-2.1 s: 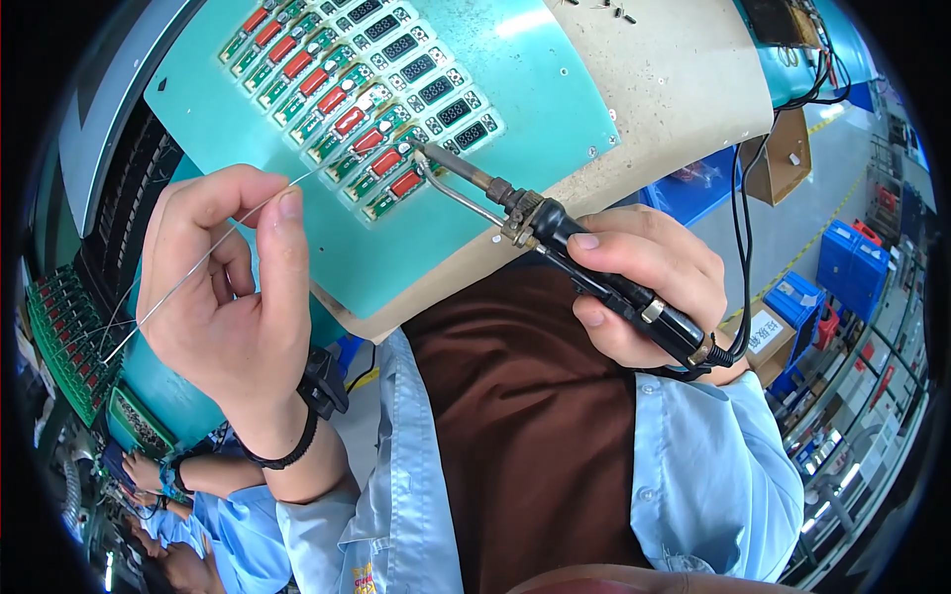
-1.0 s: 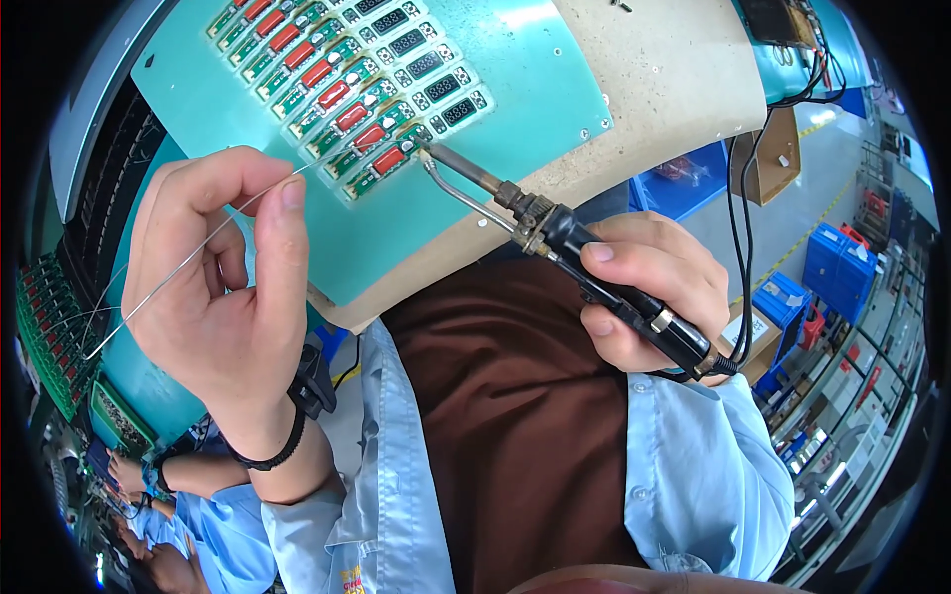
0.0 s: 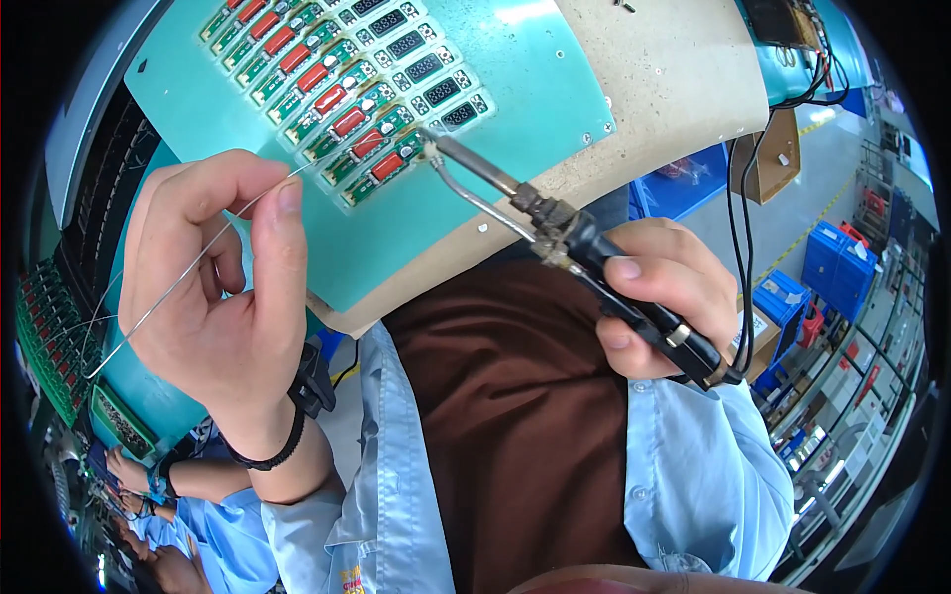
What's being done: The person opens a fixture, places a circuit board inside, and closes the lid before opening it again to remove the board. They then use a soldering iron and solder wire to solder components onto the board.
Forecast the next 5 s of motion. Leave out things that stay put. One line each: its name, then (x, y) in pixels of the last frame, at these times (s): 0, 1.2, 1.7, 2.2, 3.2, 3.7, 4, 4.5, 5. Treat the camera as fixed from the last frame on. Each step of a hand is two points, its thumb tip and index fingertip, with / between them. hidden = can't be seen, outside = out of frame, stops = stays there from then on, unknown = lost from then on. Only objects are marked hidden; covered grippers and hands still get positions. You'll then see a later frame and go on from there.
black soldering iron: (588, 249) (704, 107) (709, 65) (674, 111) (574, 234) (568, 230) (566, 229) (585, 227) (682, 182)
thin silver solder wire: (230, 223) (219, 217) (211, 191) (217, 202) (237, 213) (244, 214) (243, 215) (230, 228) (228, 278)
left hand: (286, 177)/(263, 174) (221, 207)/(203, 197) (213, 188)/(195, 178) (215, 198)/(198, 178) (284, 172)/(265, 172) (285, 172)/(264, 169) (290, 171)/(264, 171) (269, 187)/(244, 188) (238, 234)/(231, 240)
right hand: (590, 316)/(601, 260) (700, 225)/(731, 127) (713, 177)/(730, 94) (689, 258)/(719, 123) (584, 299)/(589, 236) (577, 301)/(586, 236) (577, 305)/(584, 236) (591, 312)/(604, 242) (653, 253)/(673, 186)

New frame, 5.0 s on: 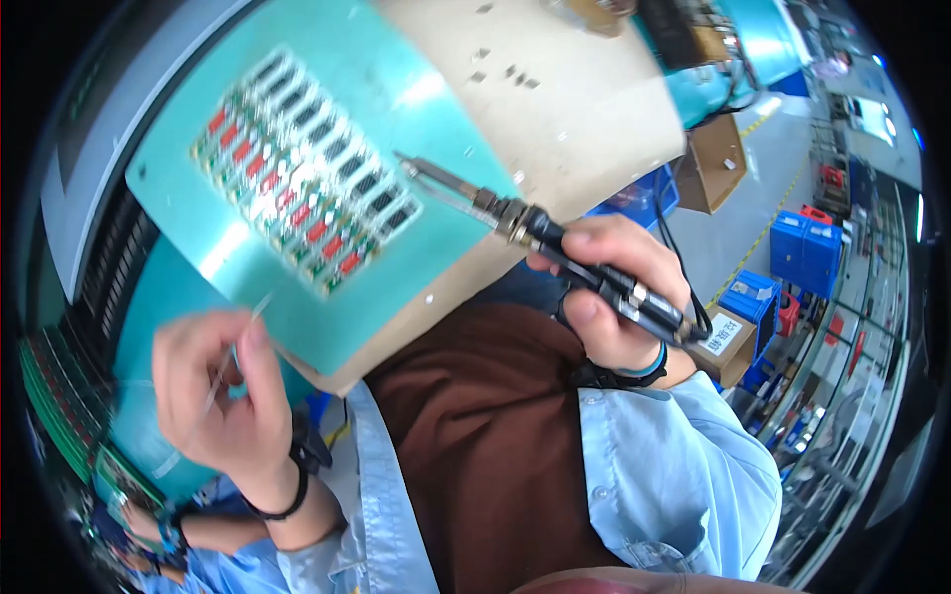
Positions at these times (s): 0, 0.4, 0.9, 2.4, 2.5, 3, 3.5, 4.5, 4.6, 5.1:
black soldering iron: (550, 242) (659, 87) (671, 80) (624, 18) stops
thin silver solder wire: (235, 349) (204, 379) (147, 438) (254, 478) (209, 492) (209, 316) (178, 457) (183, 452) (192, 405) (187, 359)
green fixture with orange lid: (315, 181) (315, 181) (315, 181) (315, 181) (315, 181) (300, 172) (209, 244) (342, 269) (315, 247) (277, 184)
green circuit board panel: (300, 172) (300, 172) (300, 172) (300, 172) (300, 172) (295, 172) (231, 244) hidden hidden hidden
left hand: (238, 316)/(234, 320) (203, 365)/(200, 368) (139, 434)/(137, 432) (270, 434)/(276, 407) (214, 445)/(223, 407) (264, 299)/(247, 272) (251, 393)/(184, 357) (246, 391)/(196, 370) (236, 366)/(189, 343) (237, 318)/(205, 302)
right hand: (560, 294)/(565, 237) (649, 93)/(665, 71) (650, 60)/(654, 50) (406, 383)/(406, 375) (428, 358)/(423, 352) (444, 144)/(425, 95) (438, 218)/(418, 154) (618, 234)/(493, 150) (584, 223)/(464, 148) (440, 142)/(407, 97)

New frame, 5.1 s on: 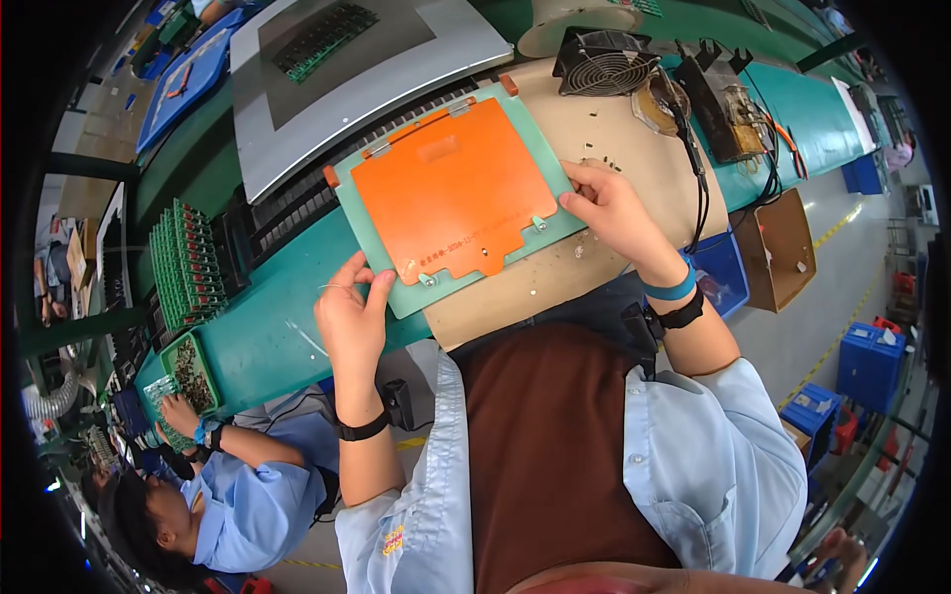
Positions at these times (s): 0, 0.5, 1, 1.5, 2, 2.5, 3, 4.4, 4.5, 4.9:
thin silver solder wire: (333, 288) (365, 298) (391, 283) (396, 282) (364, 295) (284, 270) (265, 247) (278, 252) (267, 230) (263, 139)
green circuit board panel: hidden hidden hidden hidden hidden (459, 213) (447, 196) (489, 249) (512, 255) (578, 240)
left hand: (389, 276)/(364, 258) (421, 289)/(408, 267) (437, 288)/(420, 277) (439, 286)/(419, 278) (415, 288)/(397, 262) (354, 232)/(345, 205) (343, 209)/(336, 188) (344, 216)/(336, 197) (328, 193)/(325, 175) (313, 122)/(310, 122)
right hand: (560, 200)/(543, 168) (542, 227)/(541, 202) (532, 241)/(537, 230) (530, 240)/(532, 233) (552, 219)/(543, 199) (590, 184)/(574, 139) (494, 230)/(470, 218) (559, 233)/(551, 227) (585, 237)/(583, 237) (658, 233)/(657, 233)

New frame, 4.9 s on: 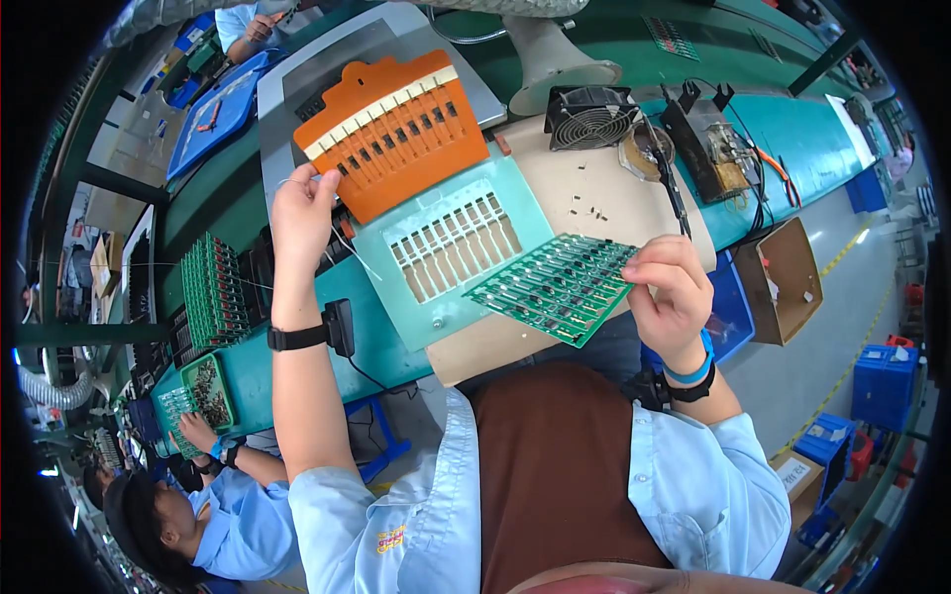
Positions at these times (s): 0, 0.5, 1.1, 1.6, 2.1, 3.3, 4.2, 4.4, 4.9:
thin silver solder wire: (288, 184) (308, 182) (371, 282) (322, 242) hidden (302, 340) hidden hidden hidden
green circuit board panel: (557, 285) (567, 278) (533, 302) (347, 118) (334, 98) (322, 93) stops
green circuit board panel: hidden hidden hidden hidden hidden (175, 322) (196, 298) (196, 300) (168, 303)
left hand: (332, 172)/(330, 171) (348, 175)/(344, 172) (449, 284)/(453, 268) (300, 160)/(311, 162) (297, 106)/(301, 111) (256, 270)/(254, 240) (186, 323)/(182, 322) (181, 322)/(180, 323) (154, 323)/(151, 325)
right hand: (637, 276)/(631, 276) (637, 270)/(635, 263) (598, 299)/(590, 314) (611, 233)/(607, 220) (649, 254)/(647, 246) (618, 271)/(610, 269) stops

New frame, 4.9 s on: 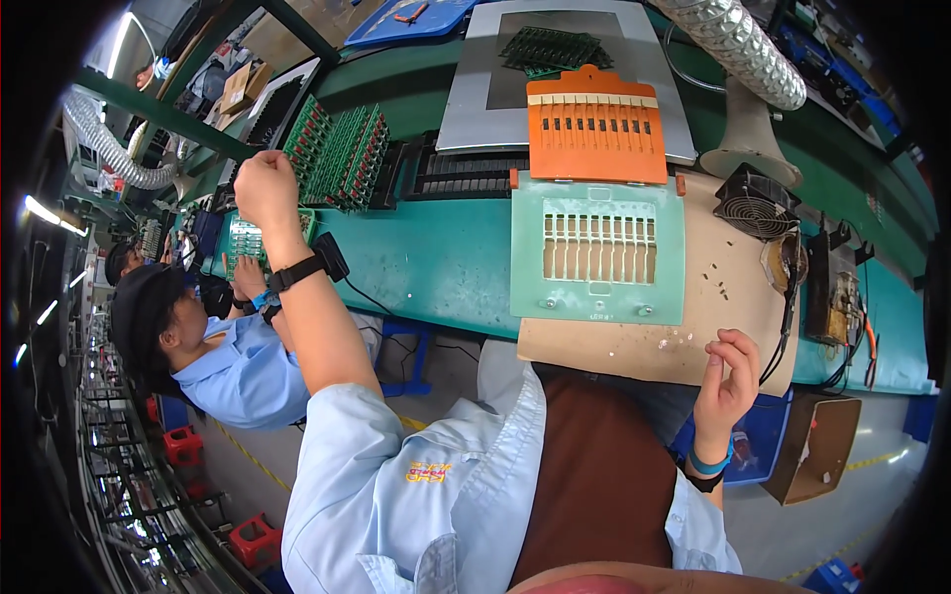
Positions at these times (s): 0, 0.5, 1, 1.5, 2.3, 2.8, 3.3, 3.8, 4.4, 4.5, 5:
thin silver solder wire: hidden hidden (461, 348) (480, 281) (489, 271) (492, 272) (494, 279) (496, 278) (491, 274) stops
green circuit board panel: (305, 146) (409, 172) (603, 292) (610, 243) (604, 242) stops
left hand: (281, 155)/(276, 156) (348, 206)/(341, 198) (533, 315)/(556, 311) (540, 285)/(545, 272) (538, 277)/(541, 265) stops
right hand: (717, 352)/(715, 347) (698, 345)/(697, 337) (676, 300)/(646, 319) (674, 283)/(658, 297) (664, 282)/(651, 293) (660, 285)/(664, 285) (659, 285)/(667, 288) (660, 283)/(667, 284) (662, 253)/(663, 249) (662, 251)/(663, 248) (651, 248)/(652, 246)

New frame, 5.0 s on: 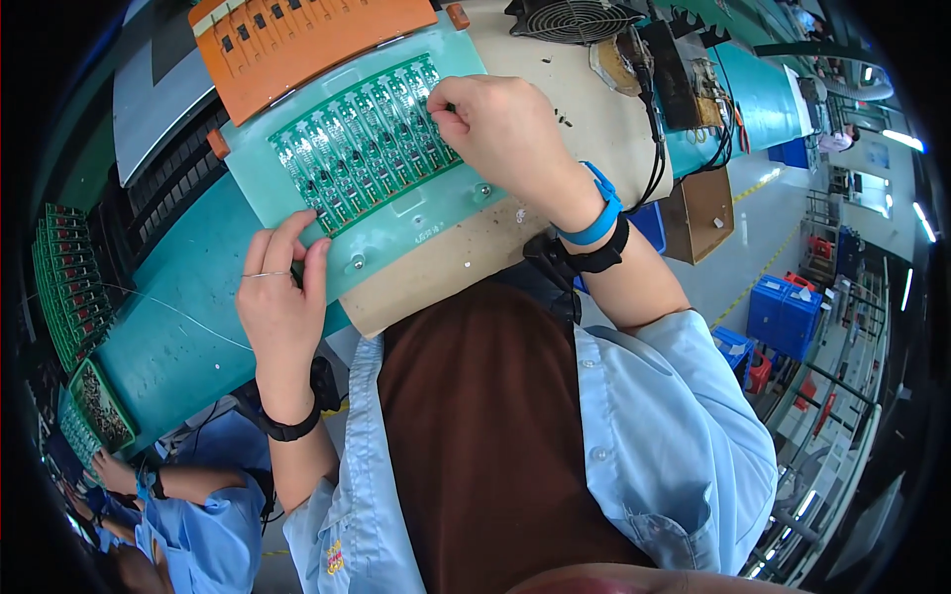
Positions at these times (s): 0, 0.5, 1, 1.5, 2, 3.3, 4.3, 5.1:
thin silver solder wire: (264, 275) (266, 276) (268, 270) (267, 270) (269, 267) (270, 268) (243, 190) (228, 214)
left hand: (318, 243)/(312, 217) (320, 245)/(313, 218) (321, 246)/(315, 216) (322, 245)/(314, 216) (324, 246)/(316, 215) (322, 248)/(317, 215) (301, 183)/(299, 179) (290, 193)/(283, 191)
right hand: (441, 110)/(441, 106) (420, 118)/(420, 115) (403, 127)/(406, 124) (385, 138)/(385, 135) (371, 146)/(367, 142) (331, 169)/(331, 163) (495, 169)/(480, 149) (496, 165)/(487, 153)

